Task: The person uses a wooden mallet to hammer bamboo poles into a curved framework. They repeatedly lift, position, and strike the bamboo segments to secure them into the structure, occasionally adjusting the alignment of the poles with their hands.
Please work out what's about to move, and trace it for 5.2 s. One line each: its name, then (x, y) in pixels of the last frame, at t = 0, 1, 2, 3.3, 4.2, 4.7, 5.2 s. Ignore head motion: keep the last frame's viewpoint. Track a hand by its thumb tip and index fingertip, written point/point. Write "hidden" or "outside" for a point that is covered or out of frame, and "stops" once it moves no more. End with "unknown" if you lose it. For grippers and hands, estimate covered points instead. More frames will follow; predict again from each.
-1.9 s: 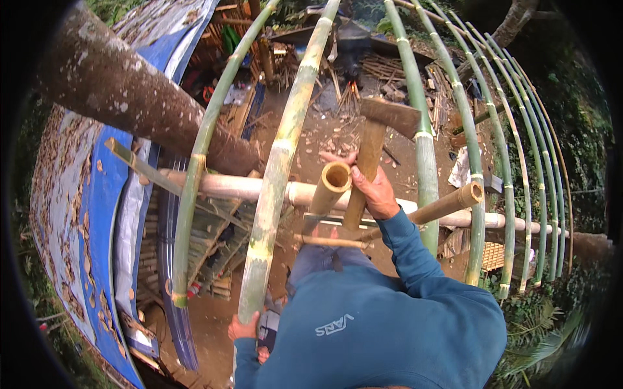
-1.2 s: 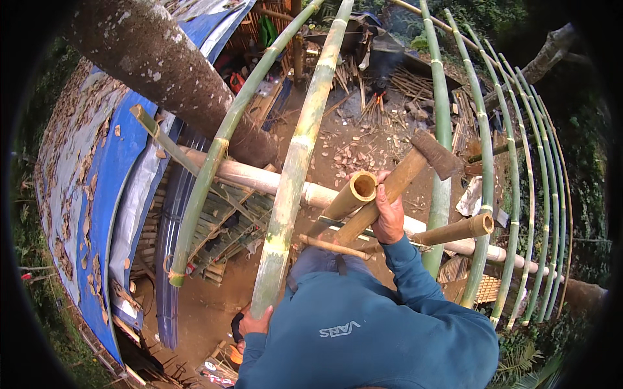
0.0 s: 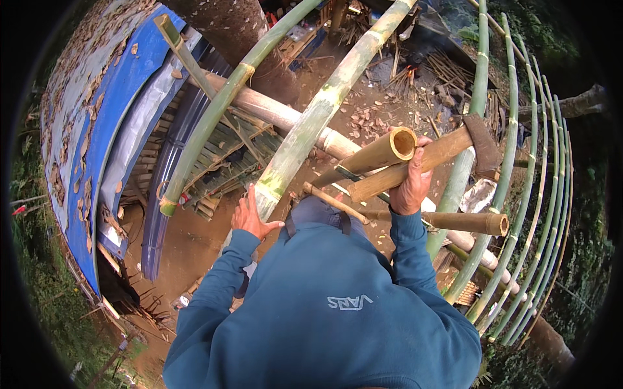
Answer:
wooden-handled axe: (438, 154) (442, 147) (429, 176) stops
thick pale mottled bamboo pole: (321, 109) (336, 94) (326, 111) (326, 111) (326, 116) (325, 114) (320, 121)
left hand: (280, 219)/(251, 182) (296, 179)/(277, 147) (293, 122)/(282, 81) (231, 199)/(226, 188) (249, 245)/(249, 239) (247, 246)/(249, 240) (246, 251)/(246, 244)
right hand: (419, 150)/(416, 143) (419, 146)/(415, 138) (414, 179)/(415, 176) (417, 179)/(422, 171) (413, 178)/(416, 177) stops

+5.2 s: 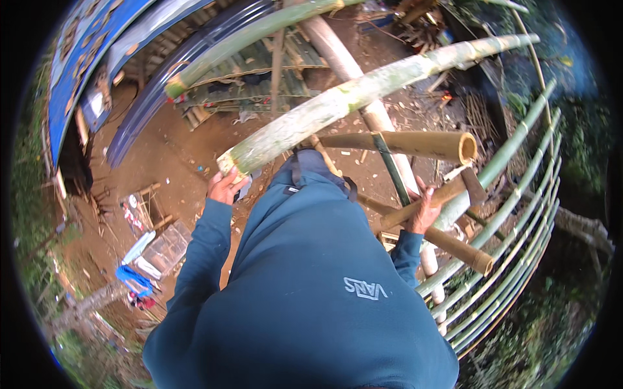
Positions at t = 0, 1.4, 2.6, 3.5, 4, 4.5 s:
wooden-handled axe: (444, 195) (491, 301) (493, 282) stops
thick pale mottled bamboo pole: (368, 88) (470, 95) stops
left hand: (232, 170)/(234, 163) (394, 80)/(401, 56) (470, 146)/(472, 148) stops
right hand: (431, 187)/(429, 187) (485, 279)/(485, 277) (493, 269)/(491, 268) stops

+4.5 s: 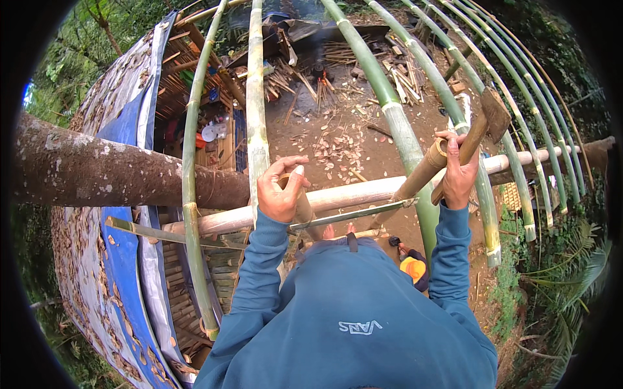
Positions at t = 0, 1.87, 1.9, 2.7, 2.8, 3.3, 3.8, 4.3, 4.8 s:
wooden-handled axe: (475, 136) (471, 196) (467, 201) (446, 245) (452, 248) (492, 168) (468, 143) (466, 147) (464, 151)
left hand: (300, 170)/(306, 161) (286, 167)/(291, 154) (285, 167)/(290, 154) (284, 163)/(289, 154) (289, 164)/(293, 155) (269, 216)/(261, 206) (228, 284)/(225, 281) (254, 264)/(247, 257) (253, 261)/(246, 255)
right hand: (453, 140)/(455, 140) (460, 206)/(466, 201) (457, 214)/(463, 209) (441, 256)/(448, 257) (444, 253)/(452, 252) (481, 163)/(485, 149) (446, 145)/(452, 142) (441, 148)/(449, 147) (441, 149)/(449, 146)

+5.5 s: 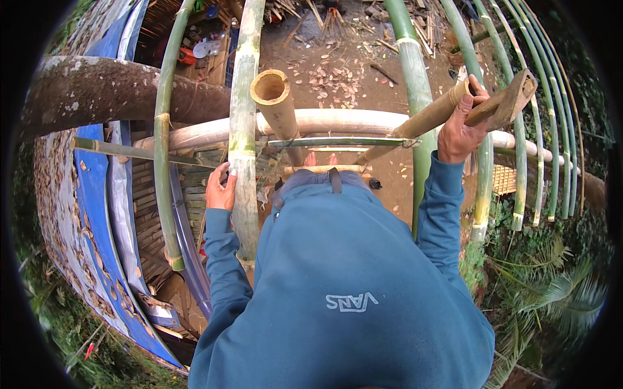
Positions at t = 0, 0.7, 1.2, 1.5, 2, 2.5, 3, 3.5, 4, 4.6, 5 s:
wooden-handled axe: (492, 107) (494, 109) (495, 108) (494, 108) (492, 111) (494, 109) (448, 89) (441, 84) (442, 84) (489, 106) (489, 111)
thick pale mottled bamboo pole: (243, 102) (243, 102) (238, 109) (239, 92) (238, 86) (238, 81) (247, 39) (263, 6) (263, 8) (250, 51) (242, 86)
left hand: (234, 174)/(226, 163) (218, 171)/(210, 162) (227, 158)/(217, 150) (260, 146)/(233, 133) (264, 151)/(233, 132) (263, 151)/(232, 132) (254, 151)/(226, 132) (247, 143)/(217, 125) (248, 144)/(219, 127) unknown
right hand: (465, 92)/(475, 97) (469, 93)/(472, 99) (472, 94)/(470, 99) (471, 93)/(470, 99) (474, 94)/(475, 86) (471, 93)/(470, 99) (441, 99)/(466, 83) (436, 94)/(463, 87) (437, 97)/(464, 89) (462, 95)/(477, 95) (469, 97)/(481, 96)

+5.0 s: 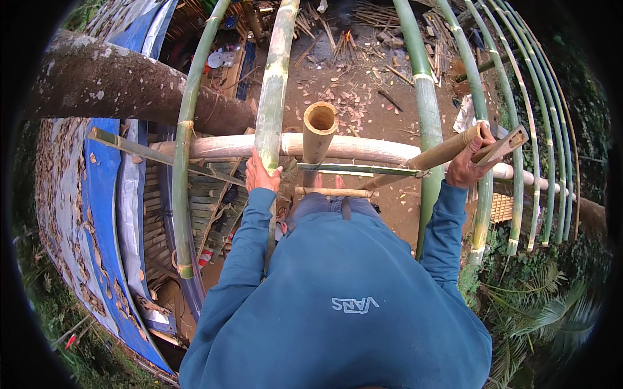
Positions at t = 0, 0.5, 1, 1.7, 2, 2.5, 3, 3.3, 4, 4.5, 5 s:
wooden-handled axe: (494, 150) (496, 151) (500, 150) (504, 154) (500, 154) (496, 150) (522, 145) (310, 135) (272, 164) (252, 163) (345, 68)
thick pale mottled bamboo pole: (271, 105) (266, 117) (267, 115) (267, 115) (267, 115) (267, 115) (265, 121) (262, 126) (257, 132) (243, 125) (246, 113)
right hand: (478, 138)/(488, 137) (481, 137)/(486, 128) (485, 136)/(492, 127) (485, 140)/(490, 134) (484, 140)/(488, 134) (480, 139)/(492, 134) (497, 136)/(511, 122) (299, 171)/(304, 161) (263, 174)/(267, 170) (245, 176)/(249, 172) (326, 116)/(333, 77)

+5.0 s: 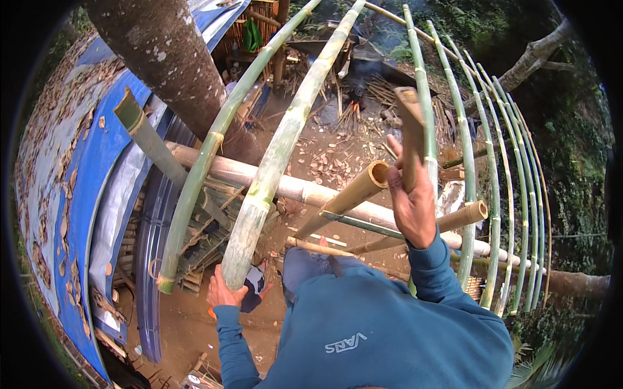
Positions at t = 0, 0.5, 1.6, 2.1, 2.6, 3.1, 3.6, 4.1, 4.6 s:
wooden-handled axe: (412, 141) (375, 156) (376, 157) (380, 150) (376, 147) (372, 141) (370, 143) (364, 142) (373, 147)
thick pale mottled bamboo pole: (279, 151) (278, 150) (273, 161) (270, 169) (294, 188) stops
long split bamboo slat: (173, 170) (173, 170) (173, 170) (173, 170) (173, 170) (170, 157) (163, 174) (146, 262) (162, 308)
left hand: (243, 289)/(218, 264) (246, 290)/(220, 268) (246, 290)/(219, 266) (252, 281)/(219, 252) (444, 338)/(443, 237) (141, 113)/(111, 124) (134, 121)/(130, 119) (82, 246)/(73, 230) (114, 335)/(98, 306)
right hand: (386, 173)/(399, 145) (373, 174)/(381, 163) (371, 177)/(380, 162) (370, 171)/(381, 164) (368, 171)/(383, 163) (364, 172)/(377, 159) (368, 176)/(380, 159) (364, 169)/(381, 162) (366, 170)/(383, 160)

